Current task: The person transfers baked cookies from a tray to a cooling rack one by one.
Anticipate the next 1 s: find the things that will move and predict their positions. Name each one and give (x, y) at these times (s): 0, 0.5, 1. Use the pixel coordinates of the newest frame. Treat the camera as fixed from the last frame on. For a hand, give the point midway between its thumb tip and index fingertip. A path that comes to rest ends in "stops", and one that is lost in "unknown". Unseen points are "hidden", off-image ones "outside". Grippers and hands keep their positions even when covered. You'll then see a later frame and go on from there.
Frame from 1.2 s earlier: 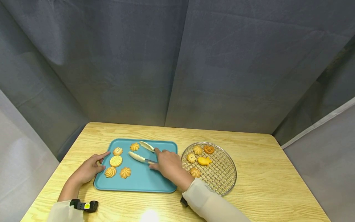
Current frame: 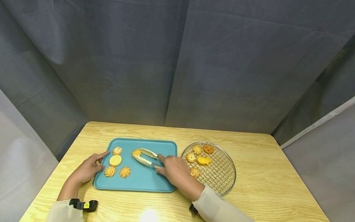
cream-tipped metal tongs: (154, 161) (162, 166) (175, 170)
star-shaped piped cookie: (136, 153) (144, 158) (156, 160)
right hand: (163, 161) (172, 166) (184, 171)

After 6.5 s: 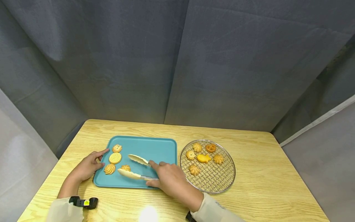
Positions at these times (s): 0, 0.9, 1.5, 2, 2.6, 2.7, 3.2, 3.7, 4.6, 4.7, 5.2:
cream-tipped metal tongs: (144, 171) (149, 172) (177, 174) (201, 176) (221, 181) (221, 181) (223, 182) (218, 179) (186, 172) (181, 172) (157, 173)
star-shaped piped cookie: (125, 169) (130, 167) (157, 165) (183, 164) (204, 167) (204, 167) (206, 170) stops
right hand: (154, 171) (158, 173) (185, 175) (208, 178) (227, 184) (227, 184) (229, 184) (224, 181) (194, 173) (189, 172) (166, 172)

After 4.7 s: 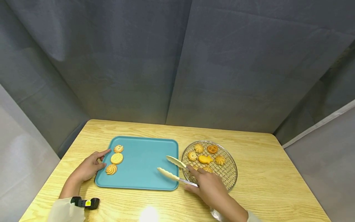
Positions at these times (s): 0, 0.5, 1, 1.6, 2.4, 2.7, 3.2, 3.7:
cream-tipped metal tongs: (183, 173) (159, 174) (139, 177) (129, 173) (145, 175) (155, 177) (168, 180) (179, 182)
swirl butter cookie: (112, 170) (112, 170) (112, 170) (111, 170) (127, 172) (137, 173) (149, 174) (161, 175)
right hand: (191, 174) (168, 173) (149, 177) (138, 174) (154, 176) (163, 178) (176, 180) (189, 183)

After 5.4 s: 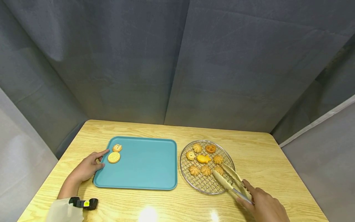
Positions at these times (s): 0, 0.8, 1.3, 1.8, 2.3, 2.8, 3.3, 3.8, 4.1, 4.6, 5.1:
cream-tipped metal tongs: (237, 186) (214, 178) (189, 171) (165, 168) (149, 167) (141, 166) (132, 164) (133, 164) (135, 166) (141, 168) (150, 171)
round yellow biscuit: (114, 157) (114, 157) (114, 157) (114, 157) (114, 157) (114, 157) (114, 157) (114, 159) (116, 161) (121, 163) (129, 164)
right hand: (242, 186) (220, 179) (196, 172) (174, 168) (158, 167) (150, 165) (142, 164) (142, 164) (145, 165) (150, 168) (159, 171)

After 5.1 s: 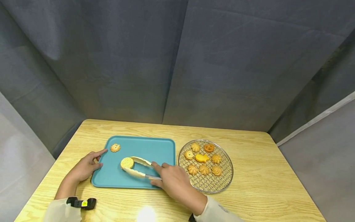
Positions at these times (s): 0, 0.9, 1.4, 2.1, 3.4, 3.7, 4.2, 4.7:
cream-tipped metal tongs: (148, 171) (164, 176) (172, 180) (194, 185) (225, 195) (225, 194) (209, 185) (193, 176)
round yellow biscuit: (127, 163) (142, 166) (149, 168) (173, 169) (201, 180) stops
right hand: (157, 171) (172, 176) (180, 179) (202, 183) (231, 196) (230, 194) (215, 186) (200, 175)

